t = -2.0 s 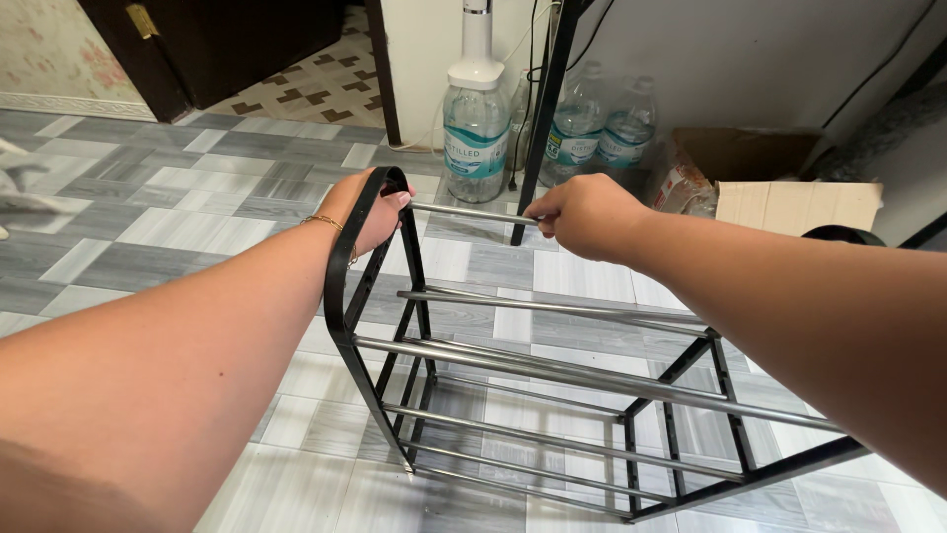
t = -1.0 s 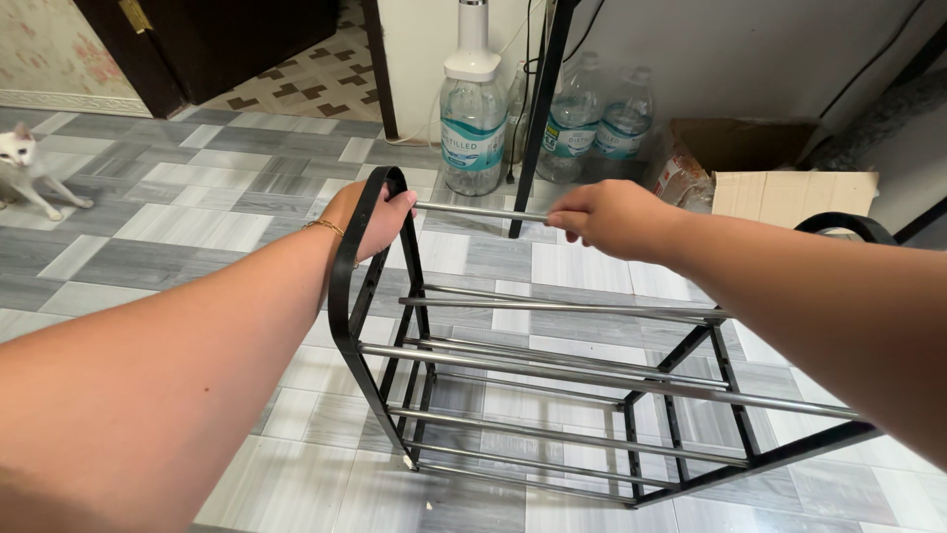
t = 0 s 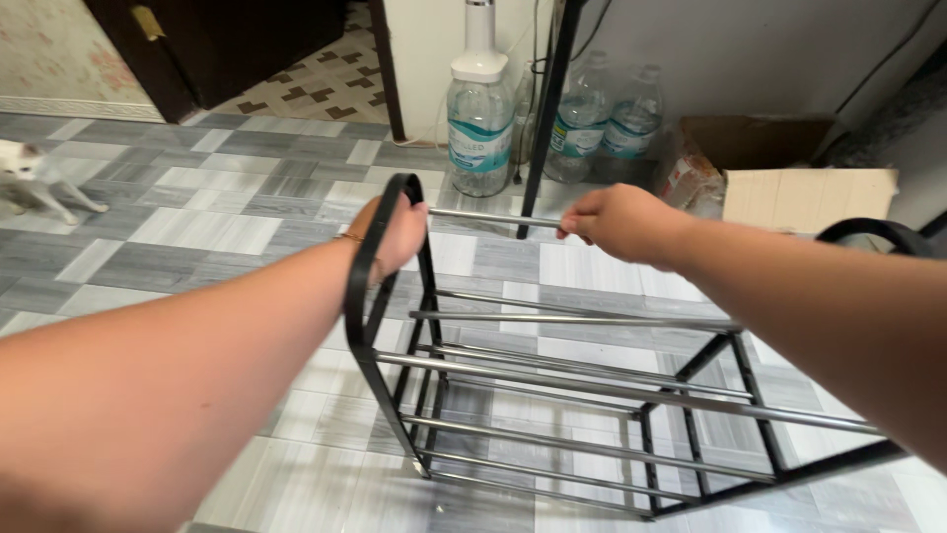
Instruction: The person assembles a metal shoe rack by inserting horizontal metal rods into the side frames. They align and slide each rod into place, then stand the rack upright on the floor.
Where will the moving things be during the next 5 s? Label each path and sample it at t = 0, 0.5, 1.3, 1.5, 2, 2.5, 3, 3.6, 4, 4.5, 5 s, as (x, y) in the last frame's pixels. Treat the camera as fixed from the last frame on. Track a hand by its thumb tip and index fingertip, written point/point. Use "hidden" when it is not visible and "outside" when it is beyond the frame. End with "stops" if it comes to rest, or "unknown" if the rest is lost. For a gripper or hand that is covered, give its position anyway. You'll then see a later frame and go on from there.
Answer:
silver metal rod: (611, 321) (611, 321) (611, 321) (611, 321) (611, 321) (611, 321) (627, 328) (623, 310) (624, 308) (636, 307) (634, 313)
left hand: (429, 203)/(417, 217) (374, 142)/(411, 183) (381, 111)/(420, 181) (386, 116)/(418, 184) (366, 126)/(409, 196) (380, 229)/(395, 253) (400, 244)/(405, 260) (386, 263)/(394, 275) (390, 267)/(393, 274) (412, 269)/(403, 276) (409, 269)/(401, 279)
right hand: (564, 224)/(562, 239) (779, 102)/(752, 131) (899, 151)/(788, 194) (895, 170)/(788, 207) (875, 157)/(751, 202) (712, 164)/(713, 154) (579, 308)/(585, 291) (551, 312)/(551, 302) (555, 310)/(560, 300) (568, 309)/(572, 299) (565, 314)/(568, 305)

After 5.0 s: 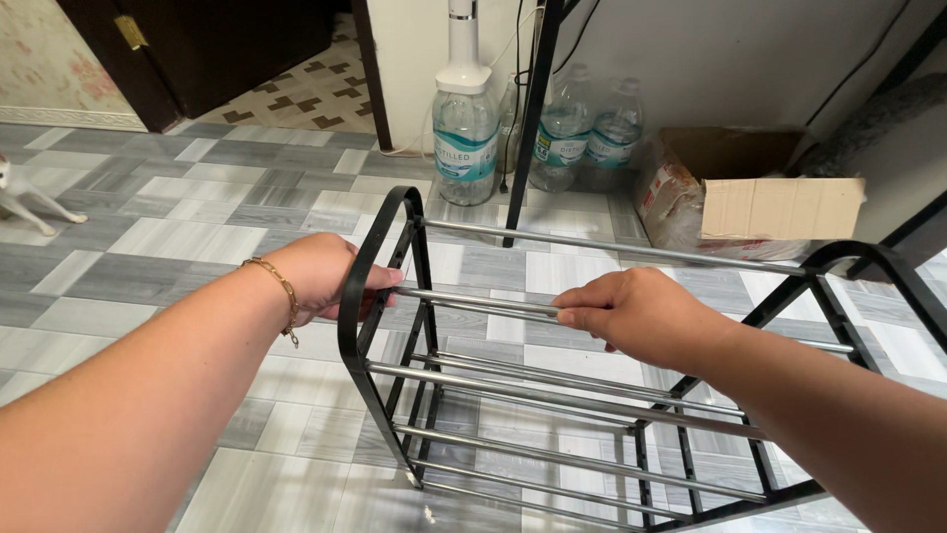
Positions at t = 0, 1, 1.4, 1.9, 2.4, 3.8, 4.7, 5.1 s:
left hand: (398, 277)/(390, 287) (395, 272)/(395, 285) (392, 271)/(394, 285) (393, 275)/(398, 291) (394, 276)/(398, 291) (413, 286)/(403, 298) (418, 287)/(407, 297) (409, 272)/(406, 288)
right hand: (553, 320)/(556, 311) (562, 315)/(564, 305) (561, 309)/(563, 299) (564, 304)/(564, 297) (562, 307)/(557, 322) (882, 338)/(875, 335) (837, 345)/(840, 342) (864, 308)/(858, 304)

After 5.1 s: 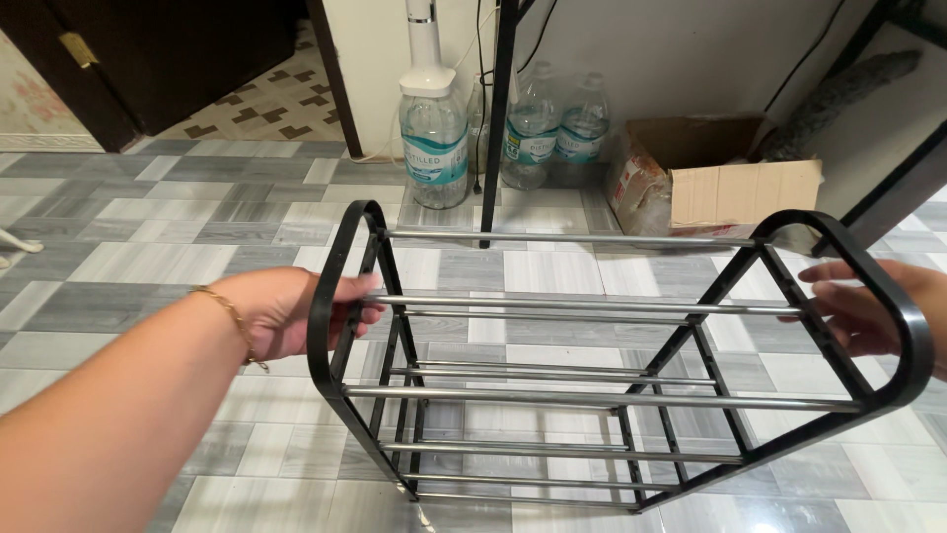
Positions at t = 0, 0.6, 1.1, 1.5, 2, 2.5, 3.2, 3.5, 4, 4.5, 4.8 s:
silver metal rod: (584, 305) (576, 316) (578, 310) (581, 329) (588, 311) stops
left hand: (374, 284)/(373, 300) (359, 292)/(363, 304) (378, 303)/(372, 313) (381, 300)/(373, 310) (380, 297)/(371, 306) (381, 299)/(370, 309) (380, 297)/(370, 306) (381, 298)/(370, 306) (378, 292)/(374, 302) stops
right hand: (815, 283)/(810, 280) (803, 306)/(789, 333) (788, 315)/(779, 327) (780, 303)/(794, 332) (819, 306)/(805, 331) (817, 301)/(805, 323) (796, 309)/(797, 325) (797, 311)/(789, 316) (792, 306)/(789, 327) (811, 293)/(781, 327) (806, 293)/(785, 319)

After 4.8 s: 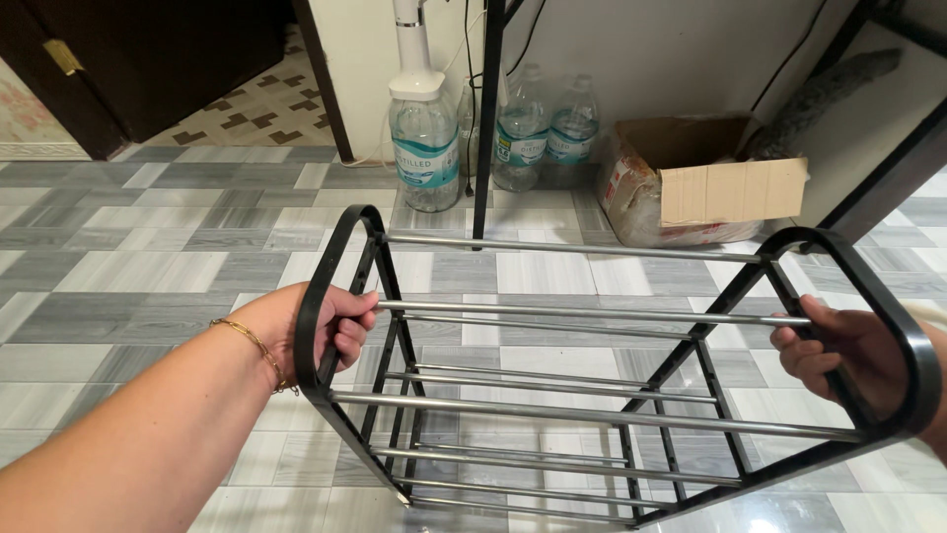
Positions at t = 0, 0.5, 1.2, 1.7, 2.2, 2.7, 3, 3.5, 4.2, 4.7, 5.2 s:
left hand: (378, 297)/(364, 312) (377, 295)/(365, 313) (352, 260)/(371, 310) (311, 202)/(336, 248) (382, 289)/(381, 299) (382, 292)/(379, 299) (383, 292)/(378, 300) (382, 292)/(379, 299) (381, 291)/(376, 298) (357, 291)/(364, 311) (374, 296)/(363, 315)
right hand: (806, 297)/(785, 323) (785, 306)/(783, 328) (802, 290)/(790, 325) (823, 318)/(786, 340) (820, 317)/(796, 327) (819, 318)/(801, 326) (820, 317)/(809, 327) (816, 312)/(803, 320) (813, 313)/(799, 323) (820, 323)/(788, 326) (784, 317)/(789, 339)

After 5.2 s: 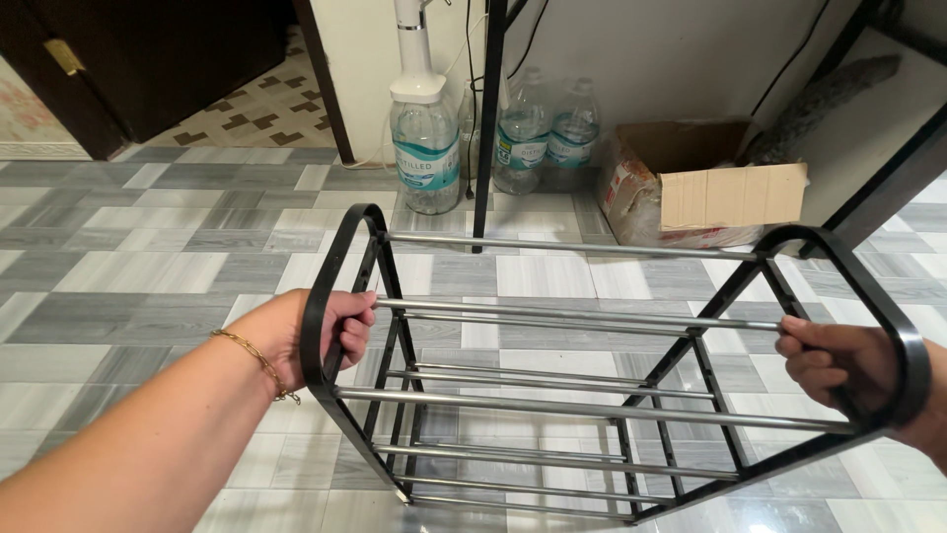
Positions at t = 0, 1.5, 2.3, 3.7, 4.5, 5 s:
black metal shoe rack: (567, 378) (572, 376) (564, 371) (557, 320) (552, 310) (545, 295)
silver metal rod: (579, 314) (587, 319) (562, 192) stops
left hand: (374, 294)/(363, 313) (375, 295)/(375, 310) (353, 442)/(365, 409) (390, 386)/(375, 381) (395, 340)/(382, 333) (388, 319)/(386, 267)
right hand: (778, 318)/(783, 340) (801, 319)/(803, 332) (788, 461)/(768, 459) (707, 410)/(698, 402) (700, 355)/(702, 349) (699, 329)/(699, 295)

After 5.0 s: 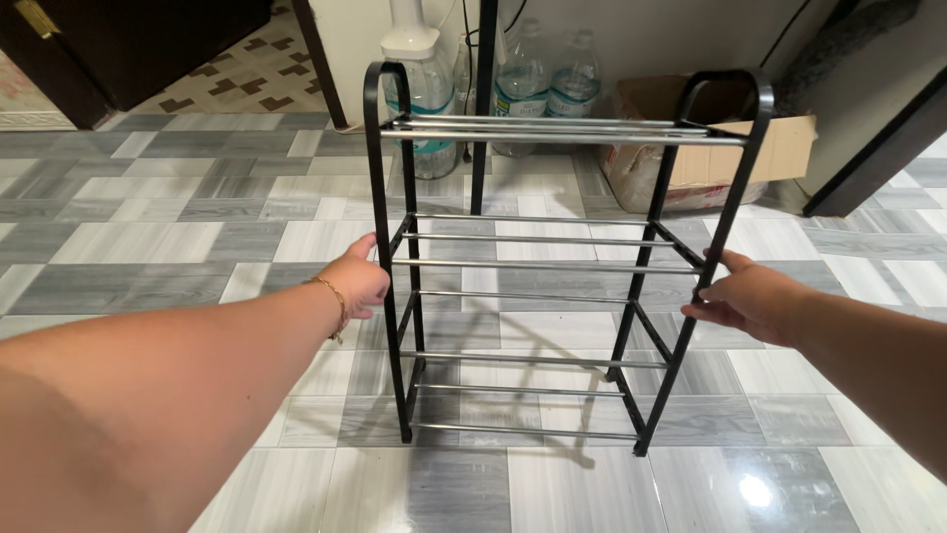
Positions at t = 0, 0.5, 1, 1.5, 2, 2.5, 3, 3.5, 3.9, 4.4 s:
black metal shoe rack: (545, 264) (543, 257) (542, 258) (543, 259) (543, 264) (550, 269) (547, 231) (545, 231) stops
left hand: (383, 290)/(380, 238) (345, 192)/(379, 230) (344, 193)/(377, 231) unknown
right hand: (704, 293)/(705, 259) (706, 288)/(705, 248) (704, 285)/(699, 248) (707, 286)/(708, 252) (713, 293)/(698, 265) (733, 233)/(731, 213) (731, 229)/(730, 212) (726, 252)/(725, 232) (747, 247)/(740, 227) (921, 189)/(814, 220)

